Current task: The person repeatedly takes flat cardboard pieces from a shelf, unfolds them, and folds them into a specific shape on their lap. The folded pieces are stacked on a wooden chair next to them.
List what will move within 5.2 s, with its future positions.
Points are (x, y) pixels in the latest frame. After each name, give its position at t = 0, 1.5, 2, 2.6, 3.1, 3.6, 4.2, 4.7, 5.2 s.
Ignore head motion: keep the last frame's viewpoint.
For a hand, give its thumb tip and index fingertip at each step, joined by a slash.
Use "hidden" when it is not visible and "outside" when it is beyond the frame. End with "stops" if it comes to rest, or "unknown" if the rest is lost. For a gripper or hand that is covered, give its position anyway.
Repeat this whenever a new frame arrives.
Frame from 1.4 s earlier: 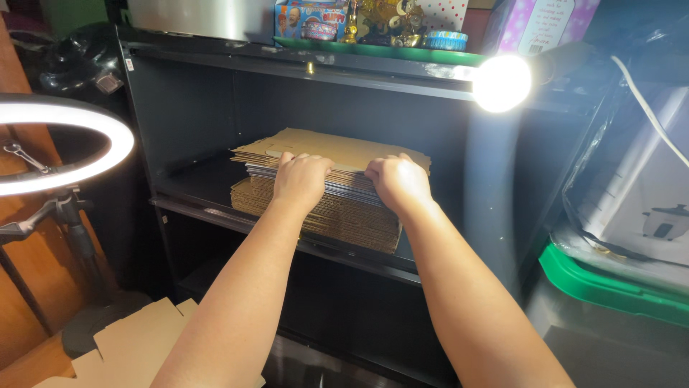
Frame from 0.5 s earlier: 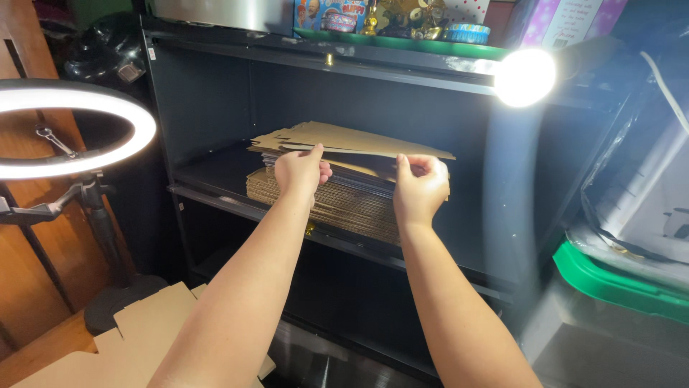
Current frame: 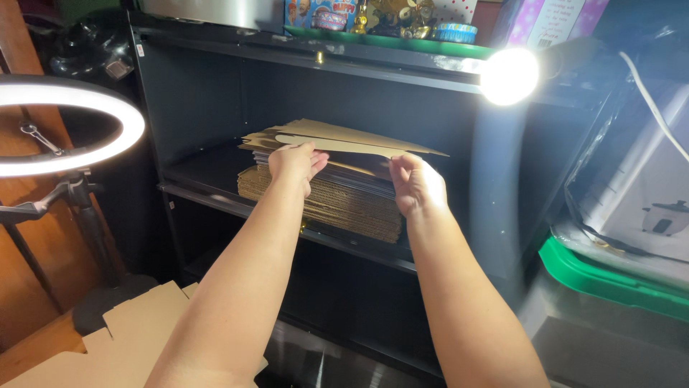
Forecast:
flat brown cardboard box blank: (355, 140) (271, 196) (171, 296) (146, 357) (118, 370) (143, 372) (127, 372) (138, 385) outside
left hand: (311, 143)/(300, 150) (208, 219)/(196, 203) (119, 355)/(98, 333) outside outside outside outside outside outside
right hand: (394, 157)/(415, 157) (308, 262)/(327, 220) (286, 338)/(337, 287) outside/(175, 377) outside/(133, 380) (185, 316)/(178, 312) (224, 285)/(224, 284) (229, 308)/(232, 303) (224, 320)/(224, 315)

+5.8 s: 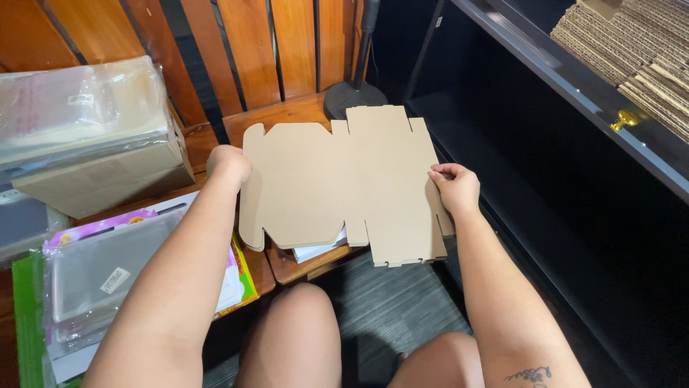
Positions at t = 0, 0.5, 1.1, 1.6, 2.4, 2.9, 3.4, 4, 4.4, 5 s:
flat brown cardboard box blank: (351, 185) (353, 186) (353, 183) (388, 170) hidden hidden hidden hidden hidden hidden
stack of brown cardboard box blanks: hidden (353, 190) (353, 187) (388, 175) (372, 191) (372, 192) (374, 191) (402, 173) (315, 125) (89, 72)
left hand: (244, 163)/(241, 156) (256, 171)/(232, 174) (265, 173)/(251, 168) (304, 167)/(297, 164) (324, 193)/(315, 192) (339, 190)/(310, 194) (351, 196)/(330, 196) (321, 155)/(310, 150) (217, 151)/(207, 138) outside
right hand: (431, 173)/(434, 170) (429, 185)/(438, 192) (438, 202)/(441, 195) (490, 167)/(494, 147) (350, 246)/(344, 223) (412, 271)/(419, 280) (383, 243)/(386, 241) (430, 249)/(439, 233) (397, 186)/(404, 167) (194, 78)/(208, 70)

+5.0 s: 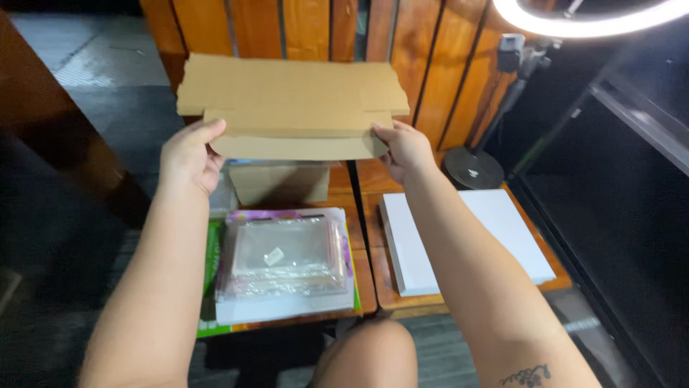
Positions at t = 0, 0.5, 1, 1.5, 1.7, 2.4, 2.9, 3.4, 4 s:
stack of brown cardboard box blanks: (293, 106) (281, 127) (281, 130) (331, 126) stops
left hand: (225, 121)/(216, 119) (221, 143)/(210, 144) (219, 148)/(213, 158) (262, 178)/(242, 184) (361, 200)/(343, 187) (465, 254)/(467, 247) stops
right hand: (374, 123)/(381, 119) (351, 140)/(357, 138) (351, 141)/(355, 147) (397, 199)/(395, 202) (444, 234)/(443, 232) (492, 274)/(498, 264) stops

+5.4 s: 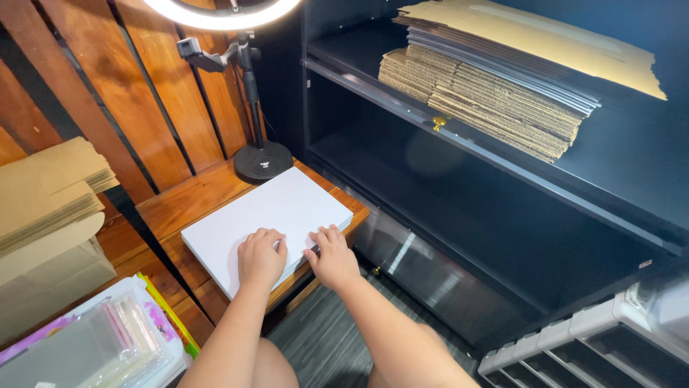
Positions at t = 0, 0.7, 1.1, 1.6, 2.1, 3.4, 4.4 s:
flat brown cardboard box blank: (538, 38) (538, 38) (530, 22) (531, 30) (552, 37) (387, 78) (281, 232)
left hand: (282, 243)/(283, 240) (369, 116)/(364, 115) (433, 41)/(447, 38) (437, 41)/(443, 51) (477, 31)/(472, 50) (330, 127)/(318, 131) (231, 244)/(229, 223)
right hand: (304, 251)/(311, 239) (517, 96)/(519, 95) (563, 73)/(573, 58) (579, 67)/(568, 73) (594, 66)/(566, 78) (448, 116)/(450, 112) (336, 204)/(345, 188)

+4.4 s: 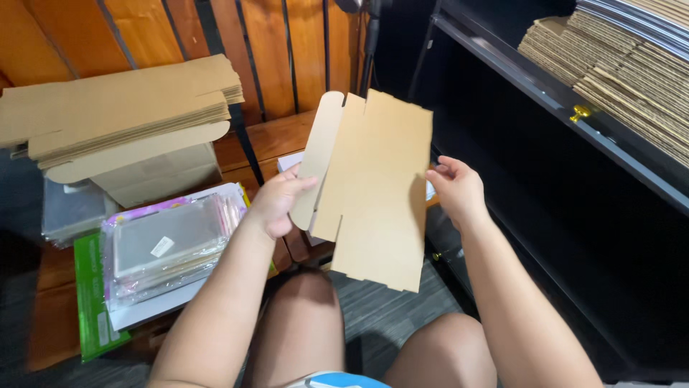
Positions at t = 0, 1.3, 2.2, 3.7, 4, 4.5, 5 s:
flat brown cardboard box blank: (368, 183) (376, 138) (367, 171) (374, 182) (354, 177) (340, 171) (375, 184)
left hand: (320, 180)/(323, 162) (312, 153)/(311, 139) (294, 177)/(284, 165) (342, 215)/(349, 212) (345, 209)/(353, 201) (340, 206)/(339, 194) (365, 211)/(363, 199)
right hand: (426, 173)/(440, 160) (465, 144)/(462, 138) (453, 199)/(456, 193) (382, 202)/(388, 200) (386, 199)/(390, 193) (374, 191)/(374, 182) (392, 207)/(389, 202)

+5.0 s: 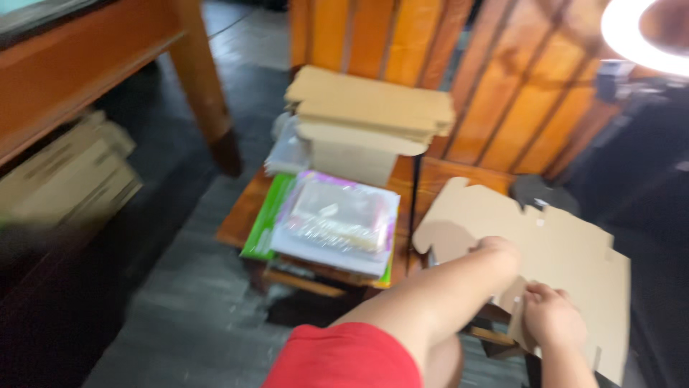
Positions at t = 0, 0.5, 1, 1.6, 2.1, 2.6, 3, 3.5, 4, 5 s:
flat brown cardboard box blank: (527, 259) (534, 269) (525, 259) (526, 262) (528, 261) (532, 261) (530, 260) (526, 261) (524, 256) (567, 258)
left hand: (496, 279)/(499, 268) (506, 277)/(504, 275) (500, 279)/(501, 280) (504, 277)/(501, 279) (501, 280)/(502, 282) (512, 274)/(506, 279) (502, 276)/(501, 278) (494, 282)/(499, 281) (502, 273)/(499, 274) outside
right hand: (533, 291)/(529, 286) (538, 305)/(535, 302) (533, 303)/(531, 296) (526, 299)/(528, 300) (531, 299)/(534, 302) (532, 298)/(533, 303) (530, 300)/(532, 304) (528, 301)/(531, 304) (594, 316)/(593, 311) unknown

